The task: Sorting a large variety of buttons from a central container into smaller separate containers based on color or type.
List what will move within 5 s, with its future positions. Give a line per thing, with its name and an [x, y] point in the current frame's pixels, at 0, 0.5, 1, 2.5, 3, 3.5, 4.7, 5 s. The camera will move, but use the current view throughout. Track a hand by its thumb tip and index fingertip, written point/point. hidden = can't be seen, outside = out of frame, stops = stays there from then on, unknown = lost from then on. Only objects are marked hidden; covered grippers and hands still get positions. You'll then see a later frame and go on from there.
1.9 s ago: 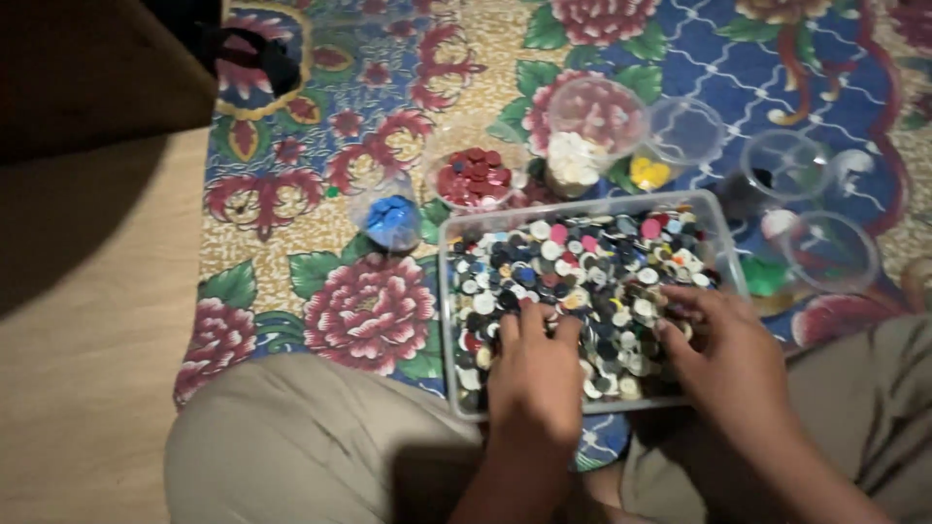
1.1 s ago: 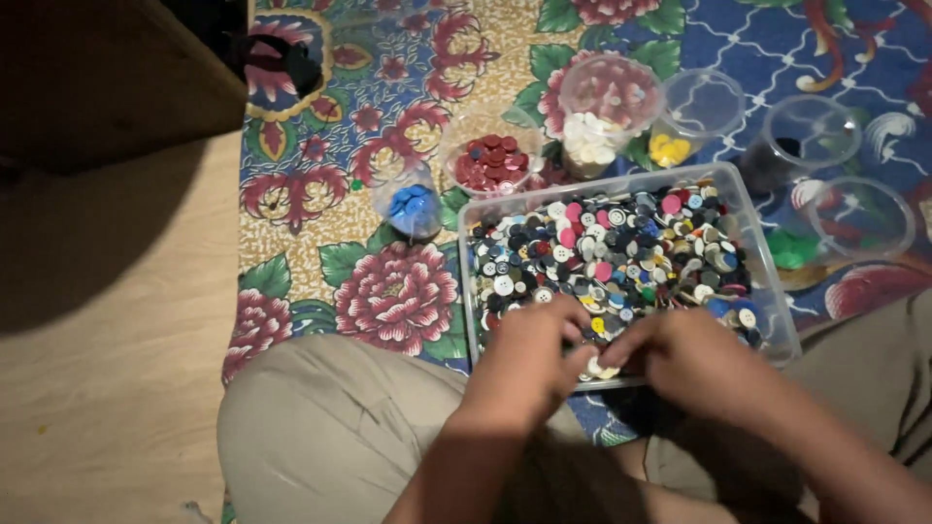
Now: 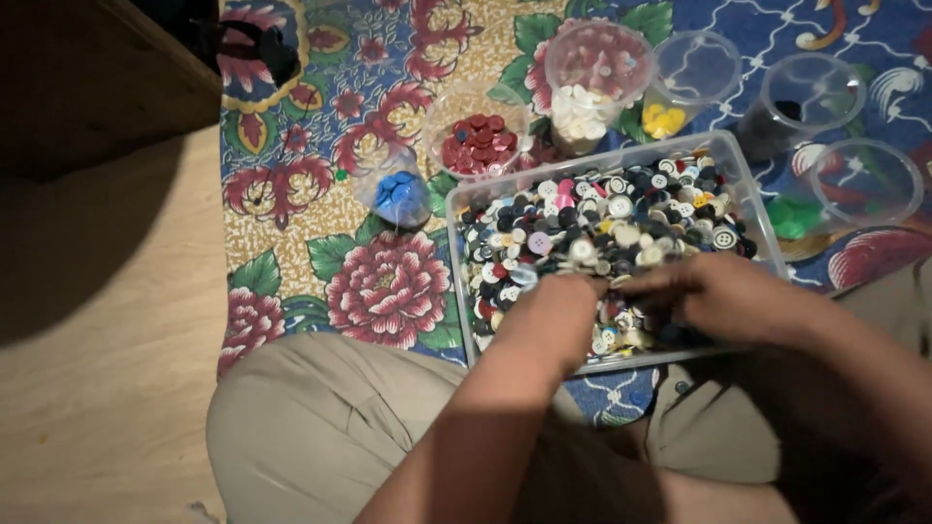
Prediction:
left hand: [571, 310]/[595, 302] [539, 288]/[565, 253] [527, 278]/[525, 221] [601, 324]/[596, 320] [591, 318]/[587, 308] [590, 318]/[585, 310] [579, 307]/[578, 299] [571, 313]/[585, 299]
right hand: [700, 312]/[624, 294] [737, 282]/[673, 237] [725, 292]/[700, 251] [659, 321]/[663, 267] [728, 306]/[739, 306] [643, 287]/[643, 259] [706, 273]/[708, 264] [690, 270]/[690, 233]

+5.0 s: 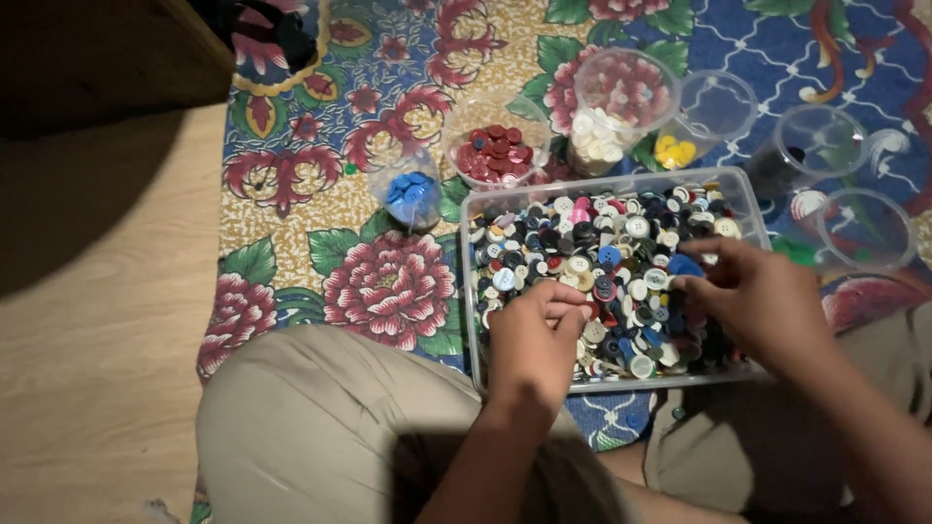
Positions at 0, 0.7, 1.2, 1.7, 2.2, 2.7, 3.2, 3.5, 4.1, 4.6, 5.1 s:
blue button: [681, 266] [638, 299] [576, 234] [394, 247] stops
left hand: [575, 320]/[589, 308] [501, 189]/[523, 181] [529, 284]/[519, 244] [538, 301]/[539, 274] [552, 319]/[548, 273] [593, 310]/[600, 275] [551, 348]/[574, 358] [515, 267]/[516, 283] [544, 293]/[545, 250] [635, 366]/[615, 351] [605, 364]/[613, 357]
right hand: [687, 288]/[688, 254] [635, 316]/[632, 292] [573, 239]/[557, 235] [437, 212]/[441, 178] [615, 321]/[633, 274] [654, 302]/[643, 271] [671, 367]/[622, 369] [698, 352]/[636, 314] [622, 372]/[576, 346] [660, 354]/[648, 326] [617, 365]/[637, 333]

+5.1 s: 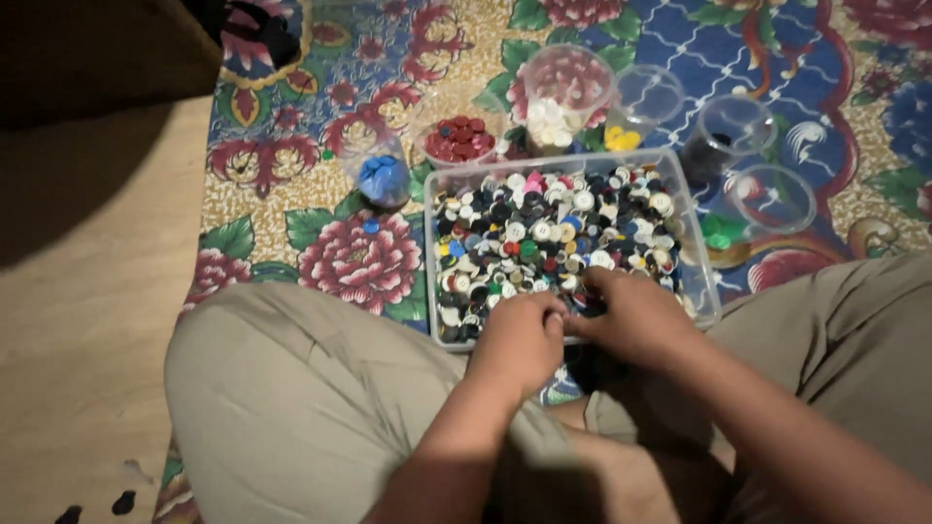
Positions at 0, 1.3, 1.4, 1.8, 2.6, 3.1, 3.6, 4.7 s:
left hand: [555, 320]/[564, 316] [534, 315]/[502, 263] [530, 315]/[505, 272] [536, 310]/[518, 261] [529, 285]/[529, 248] [502, 266]/[514, 215] [518, 281]/[527, 241] [521, 273]/[522, 248]
right hand: [568, 325]/[588, 300] [626, 291]/[613, 262] [625, 289]/[607, 260] [625, 281]/[605, 243] [627, 226]/[594, 180] [599, 268]/[553, 232] [598, 214]/[604, 212] [611, 258]/[609, 251]

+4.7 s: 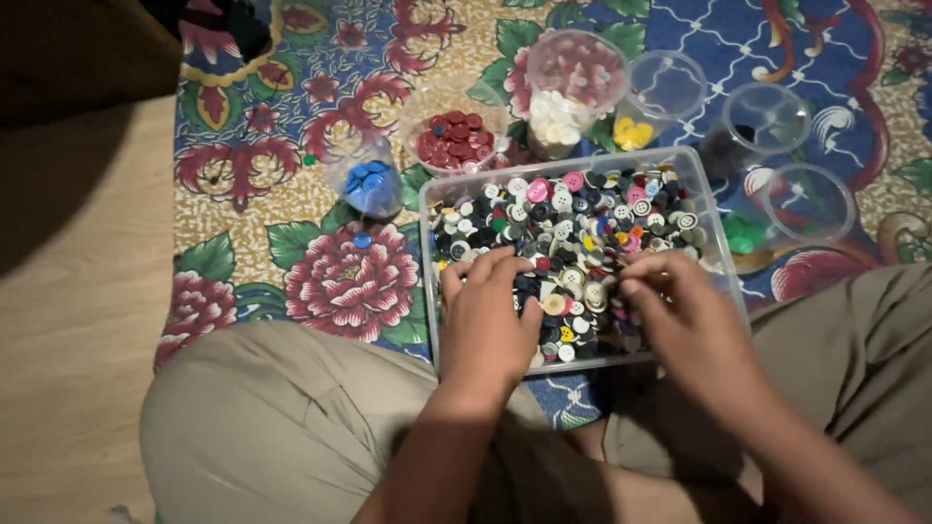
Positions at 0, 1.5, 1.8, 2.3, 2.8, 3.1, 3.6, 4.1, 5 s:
left hand: [529, 305]/[529, 274] [525, 301]/[529, 274] [527, 304]/[531, 275] [525, 306]/[531, 276] [524, 304]/[530, 273] [527, 304]/[519, 283] [525, 310]/[527, 277] [579, 351]/[532, 287] [577, 365]/[549, 313]
right hand: [630, 289]/[627, 280] [535, 218]/[537, 201] [542, 226]/[544, 210] [555, 210]/[558, 209] [578, 214]/[566, 217] [506, 114]/[489, 121] [620, 244]/[603, 215] [612, 311]/[614, 268] [624, 326]/[577, 276]

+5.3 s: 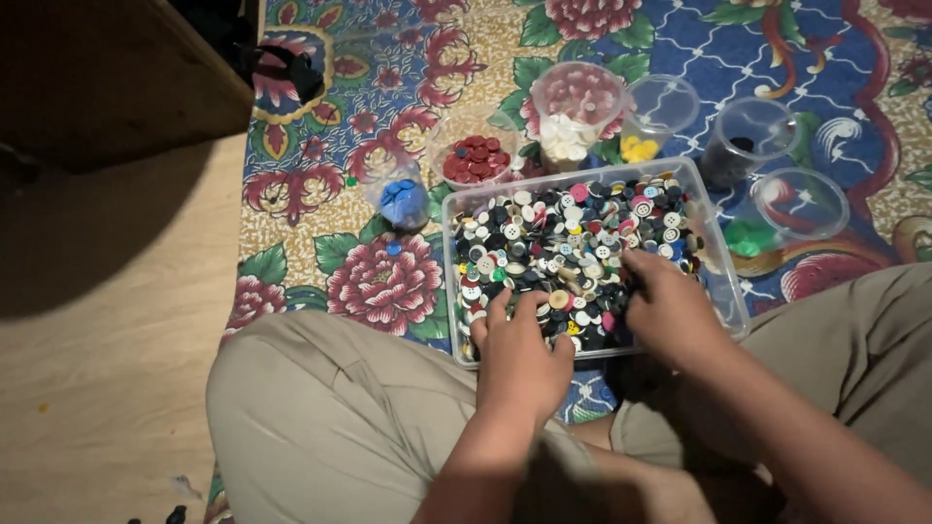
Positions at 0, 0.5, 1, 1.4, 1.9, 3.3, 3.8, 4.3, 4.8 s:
blue button: hidden hidden hidden hidden hidden [555, 315] [525, 284] [519, 276] [511, 263]
left hand: [564, 337]/[546, 299] [549, 346]/[541, 299] [543, 345]/[538, 294] [611, 325]/[625, 308] [592, 302]/[590, 305] [551, 327]/[558, 319] [525, 296]/[523, 290] [516, 287]/[526, 282] [510, 276]/[505, 267]
right hand: [643, 300]/[621, 260] [663, 272]/[665, 253] [655, 265]/[655, 257] [679, 275]/[666, 265] [701, 265]/[682, 263] [643, 288]/[648, 280] [631, 288]/[627, 299] [657, 275]/[629, 245] [611, 293]/[596, 261]

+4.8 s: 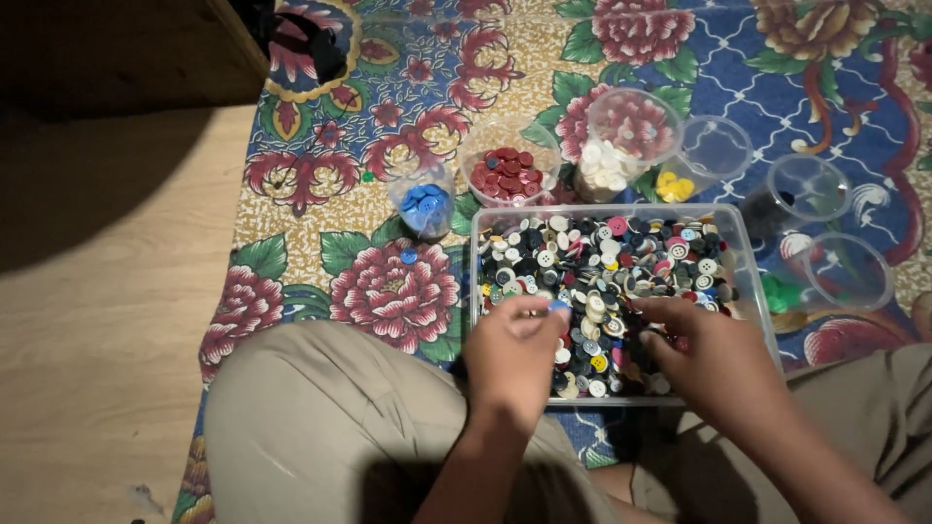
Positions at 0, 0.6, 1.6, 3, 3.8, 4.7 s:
dark red button: hidden hidden hidden [688, 303] [575, 197] hidden
left hand: [560, 320]/[550, 308] [448, 220]/[438, 210] [590, 366]/[594, 311] [602, 364]/[601, 287] [593, 367]/[559, 303] [605, 378]/[594, 331]
right hand: [654, 347]/[638, 310] [620, 338]/[601, 314] [676, 291]/[672, 265] [706, 310]/[694, 287] [582, 228]/[580, 205] [730, 324]/[723, 283]

